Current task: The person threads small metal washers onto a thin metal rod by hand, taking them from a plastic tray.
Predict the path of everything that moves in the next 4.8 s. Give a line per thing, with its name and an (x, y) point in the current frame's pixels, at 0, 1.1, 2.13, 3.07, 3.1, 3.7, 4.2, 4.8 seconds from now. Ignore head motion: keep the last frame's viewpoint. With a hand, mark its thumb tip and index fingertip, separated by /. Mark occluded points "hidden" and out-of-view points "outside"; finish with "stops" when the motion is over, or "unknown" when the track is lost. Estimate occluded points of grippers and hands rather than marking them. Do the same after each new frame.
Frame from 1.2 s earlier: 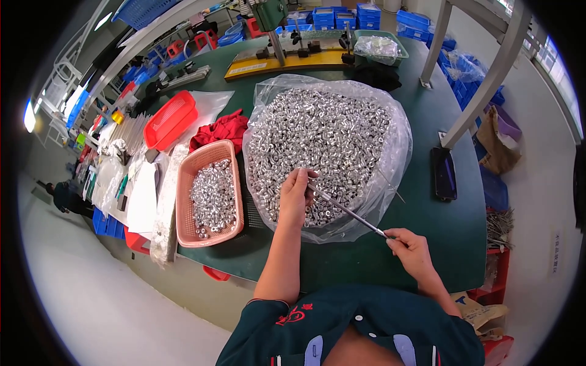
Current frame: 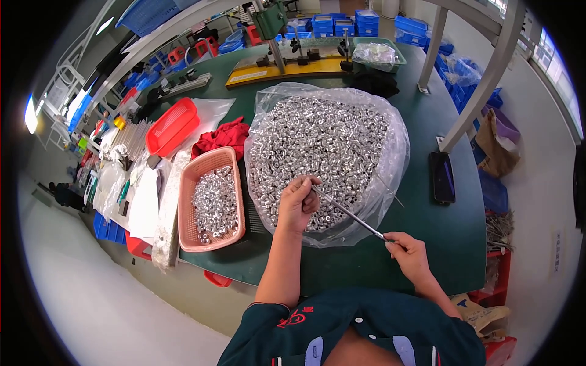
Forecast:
left hand: (305, 178)/(317, 180) (308, 181)/(316, 175) (305, 179)/(316, 175) (298, 178)/(313, 172) (299, 178)/(315, 173) (297, 176)/(320, 173) (306, 177)/(325, 171) (290, 174)/(308, 167)

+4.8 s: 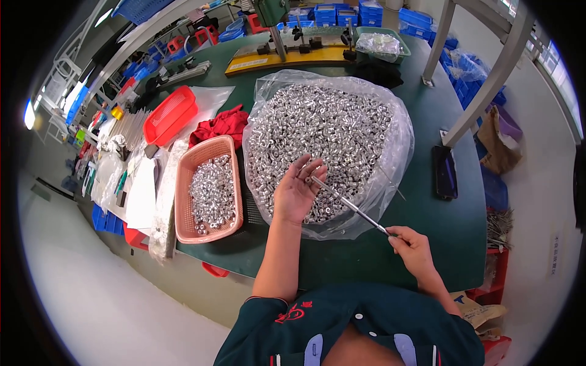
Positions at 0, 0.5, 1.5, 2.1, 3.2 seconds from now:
thin metal rod: (352, 206) (353, 206) (358, 196) (362, 195) (354, 198)
left hand: (290, 164)/(308, 157) (311, 185)/(311, 157) (327, 174)/(335, 176) (323, 175)/(307, 159) (292, 162)/(301, 160)

